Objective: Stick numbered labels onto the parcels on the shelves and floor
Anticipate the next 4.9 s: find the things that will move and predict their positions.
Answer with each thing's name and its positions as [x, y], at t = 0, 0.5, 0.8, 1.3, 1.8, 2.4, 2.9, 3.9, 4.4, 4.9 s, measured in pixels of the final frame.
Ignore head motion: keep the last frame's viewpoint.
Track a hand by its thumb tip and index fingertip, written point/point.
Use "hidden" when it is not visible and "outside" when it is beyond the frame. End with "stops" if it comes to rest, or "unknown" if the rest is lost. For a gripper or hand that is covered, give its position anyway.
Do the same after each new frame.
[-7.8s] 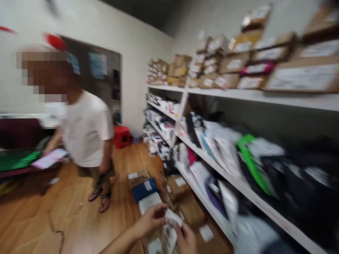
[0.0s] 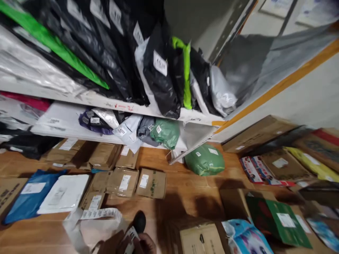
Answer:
long strip of numbered labels: hidden [111, 212] [134, 213] [136, 210] [145, 207] [145, 205] [141, 206] [115, 213] [108, 216] [108, 216]
small cardboard box with green print: [151, 183] [151, 183] [151, 183] [151, 183] [151, 185] [151, 184] [152, 186] [150, 196] stops
white number label 4016: hidden [135, 202] [156, 192] [156, 190] hidden hidden hidden hidden hidden hidden
white number label 4017: hidden [131, 210] hidden hidden hidden hidden hidden [134, 208] [128, 205] [128, 204]

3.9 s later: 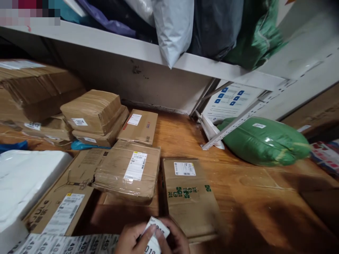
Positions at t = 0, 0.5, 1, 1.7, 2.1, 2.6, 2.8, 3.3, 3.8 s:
long strip of numbered labels: [106, 244] [82, 253] outside outside [92, 253] outside outside outside outside
white number label 4017: [158, 227] [141, 219] [142, 215] [146, 237] [151, 208] [163, 186] [160, 180] [177, 170] hidden
left hand: [155, 225]/[155, 243] [140, 221]/[145, 224] unknown

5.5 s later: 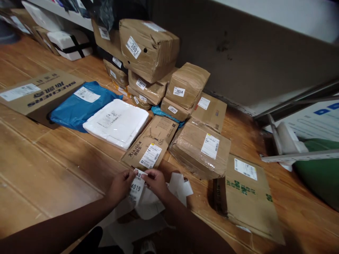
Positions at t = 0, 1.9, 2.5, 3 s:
long strip of numbered labels: [146, 201] hidden [127, 183] [119, 185]
right hand: [140, 176]/[142, 178] [135, 177]/[134, 176] [134, 166]/[136, 168] [121, 154]/[118, 155]

